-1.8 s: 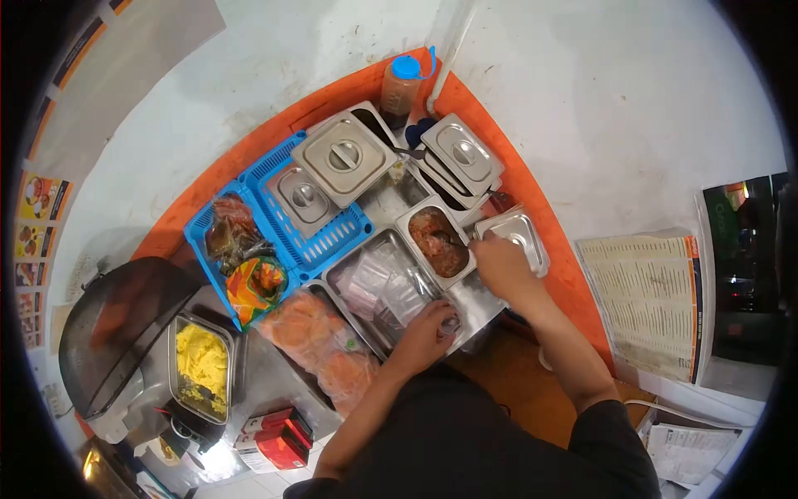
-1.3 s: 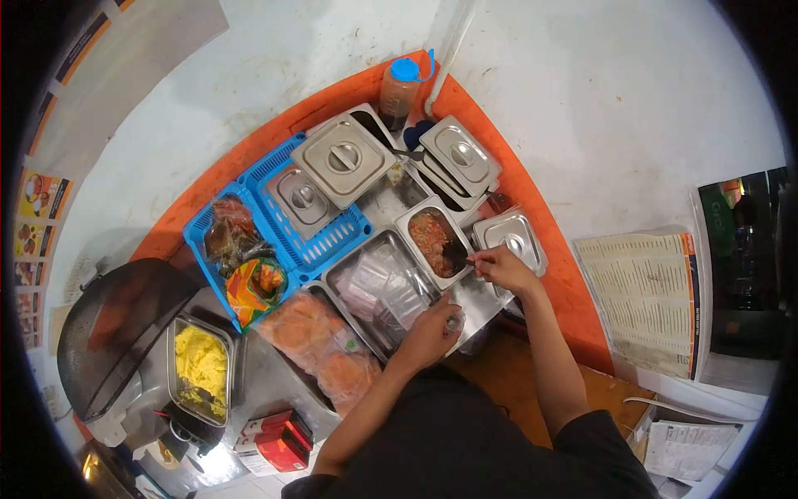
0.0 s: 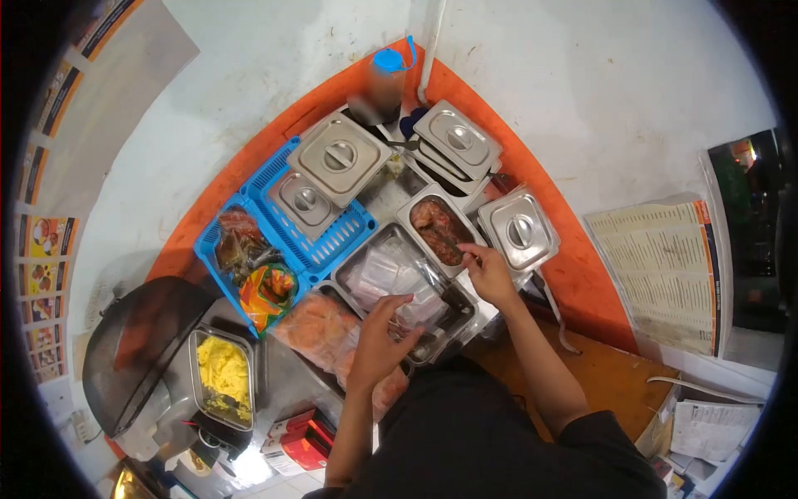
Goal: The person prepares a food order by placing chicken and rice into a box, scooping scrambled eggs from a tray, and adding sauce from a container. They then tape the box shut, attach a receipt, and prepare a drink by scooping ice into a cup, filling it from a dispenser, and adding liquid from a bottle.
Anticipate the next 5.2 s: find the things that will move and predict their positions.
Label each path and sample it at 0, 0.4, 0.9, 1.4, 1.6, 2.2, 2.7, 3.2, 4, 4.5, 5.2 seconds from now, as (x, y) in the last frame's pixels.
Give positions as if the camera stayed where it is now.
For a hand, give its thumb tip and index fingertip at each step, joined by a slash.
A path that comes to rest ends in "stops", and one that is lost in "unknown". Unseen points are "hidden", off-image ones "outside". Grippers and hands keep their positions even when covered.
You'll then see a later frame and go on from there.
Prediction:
black serving spoon: (449, 242) (438, 234) (448, 236) (450, 238) (457, 240) (466, 243) (472, 237) (497, 217) (474, 212) (477, 217) (484, 225)
small clear plastic sauce bag: (400, 329) (392, 327) (372, 329) (363, 322) (356, 314) (356, 266) (383, 230) (430, 210) (444, 223) (439, 227) (434, 225)
left hand: (422, 331)/(414, 297) (418, 333)/(408, 299) (404, 329)/(392, 296) (402, 322)/(388, 289) (395, 315)/(379, 282) (395, 266)/(383, 229) (404, 243)/(406, 203) (445, 227)/(437, 175) (464, 227)/(462, 180) (456, 226)/(450, 180) (459, 241)/(447, 180)
right hand: (466, 255)/(460, 248) (457, 249)/(451, 238) (467, 252)/(461, 244) (470, 252)/(461, 247) (477, 256)/(469, 249) (487, 258)/(479, 251) (497, 251)/(489, 244) (523, 227)/(513, 221) (498, 232)/(497, 226) (515, 246)/(510, 234) (491, 243)/(484, 220)

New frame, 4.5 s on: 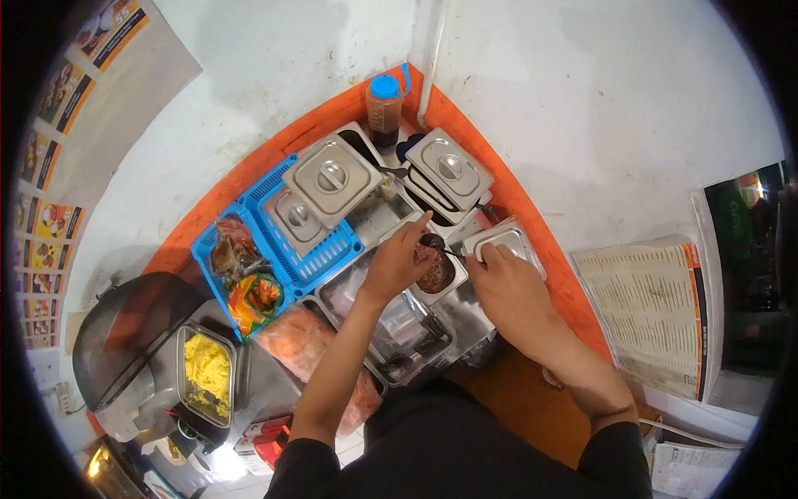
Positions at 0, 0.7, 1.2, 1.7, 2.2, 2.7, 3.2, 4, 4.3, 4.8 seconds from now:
small clear plastic sauce bag: (423, 254) (415, 253) (392, 294) (241, 415) (177, 454) (170, 441) stops
red pen: hidden hidden hidden (170, 415) (170, 415) (170, 415) (172, 402) (206, 470) stops
left hand: (434, 257)/(430, 212) (429, 273)/(421, 213) (369, 349)/(323, 297) (213, 488)/(191, 474) outside outside/(204, 498) (204, 481)/(200, 475) stops
right hand: (484, 282)/(481, 270) (463, 277)/(459, 254) (420, 329)/(420, 318) (224, 473)/(223, 470) (165, 478)/(164, 474) (186, 465)/(186, 460) (166, 407)/(170, 402) (196, 472)/(196, 470) stops

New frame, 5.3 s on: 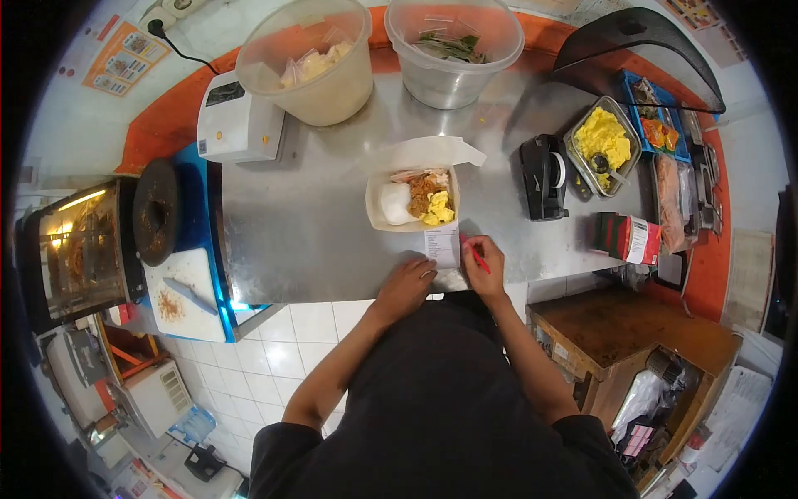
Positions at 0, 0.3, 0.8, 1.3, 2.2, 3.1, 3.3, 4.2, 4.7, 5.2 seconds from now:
red pen: (476, 254) (478, 203) stops
left hand: (425, 284)/(431, 270) (386, 195)/(376, 164) (414, 239)/(395, 197) (386, 198)/(378, 174) (386, 230)/(385, 199) (416, 220)/(428, 188) stops
right hand: (469, 248)/(470, 242) (483, 193)/(489, 160) (431, 236)/(437, 190) (444, 200)/(452, 173) (442, 228)/(437, 196) (564, 207)/(561, 207) (568, 210)/(561, 210) (451, 231)/(448, 234) (424, 226)/(432, 228) (454, 252)/(459, 242)

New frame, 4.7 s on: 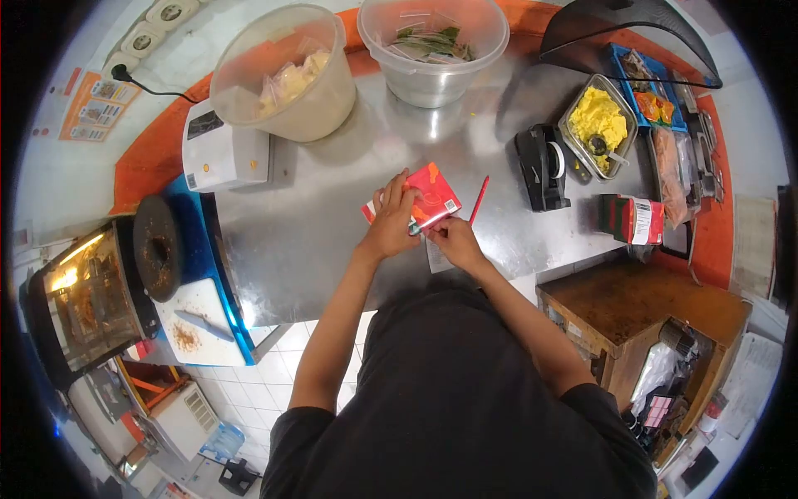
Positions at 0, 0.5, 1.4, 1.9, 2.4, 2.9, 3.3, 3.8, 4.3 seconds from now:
red takeaway box with rice, chicken and egg: (413, 202) (414, 202) (421, 213) (428, 211) (427, 222) (434, 220) (443, 227) (586, 265) (593, 232)
small white order receipt: (439, 254) (449, 253) (424, 216) (427, 218) (430, 227) (432, 224) (434, 234) (580, 269) (591, 232)
left hand: (416, 236)/(419, 198) (421, 233)/(420, 197) (424, 230)/(418, 203) (425, 229)/(421, 203) (428, 240)/(425, 212) (431, 253)/(426, 211) (430, 260)/(430, 215) (583, 289)/(575, 253) (599, 252)/(583, 227)
right hand: (426, 233)/(434, 234) (459, 255)/(463, 245) (559, 192)/(556, 196) (563, 216)/(561, 219) (449, 220)/(455, 214) (574, 206)/(580, 212) (638, 277)/(636, 277) (674, 225)/(658, 215) (655, 247)/(649, 223)

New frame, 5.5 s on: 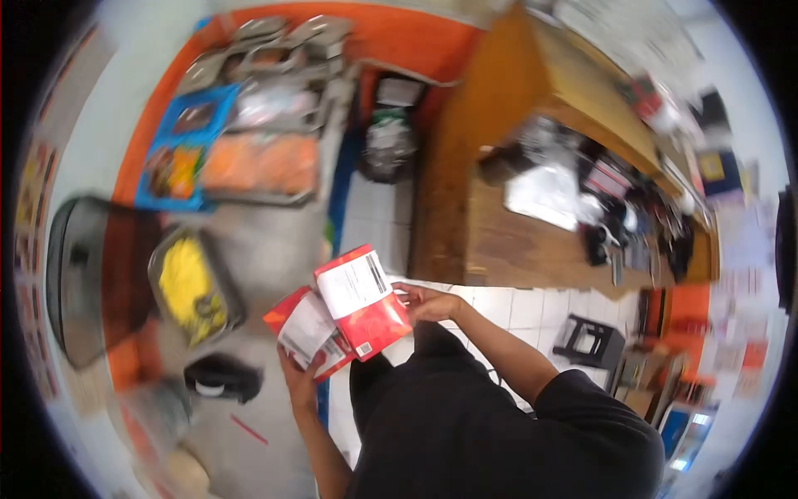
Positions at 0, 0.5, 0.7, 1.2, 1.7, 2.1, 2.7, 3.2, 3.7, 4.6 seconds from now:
red takeaway box with rice, chicken and egg: (309, 332) (497, 267) (522, 258) (520, 257) (548, 249) stops
small white order receipt: (307, 328) (505, 259) (531, 250) (525, 249) (553, 240) (543, 240) stops
stack of red takeaway boxes with attached receipt: (363, 301) (565, 267) (578, 264) (583, 253) (588, 254) (583, 254) (576, 257) (587, 256) (605, 250) (602, 253)
left hand: (325, 353)/(292, 333) (519, 281)/(501, 257) (543, 269)/(530, 247) (541, 264)/(532, 251) (589, 264)/(578, 250) (582, 261)/(569, 248) (583, 253)/(555, 244) (584, 258)/(564, 250) (614, 255)/(603, 242) (641, 252)/(635, 240)
right hand: (408, 321)/(386, 288) (581, 297)/(575, 274) (590, 291)/(584, 273) (596, 275)/(592, 265) (637, 244)/(635, 244) (640, 242)/(638, 241) (632, 255)/(631, 249) (607, 281)/(603, 269) (633, 248)/(633, 242) (635, 243)/(636, 244)

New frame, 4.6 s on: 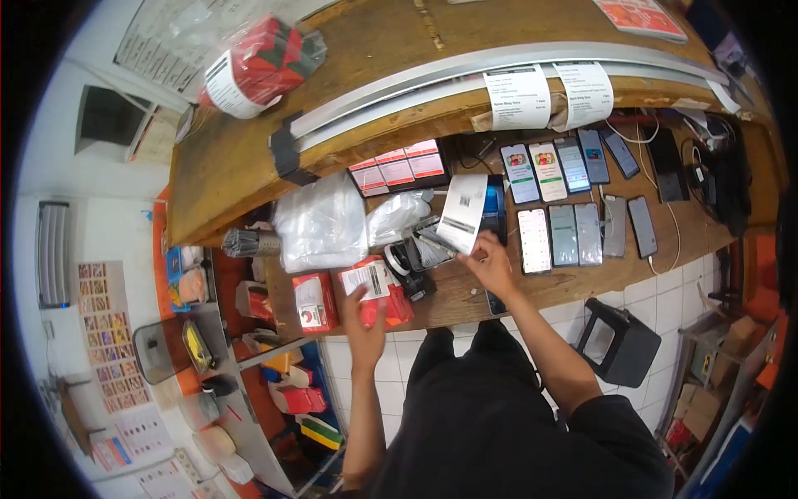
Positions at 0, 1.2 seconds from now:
long white printed receipt: (463, 212) (484, 298)
left hand: (386, 303)/(365, 286) (403, 302)/(401, 276)
right hand: (462, 257)/(470, 256) (463, 300)/(460, 282)

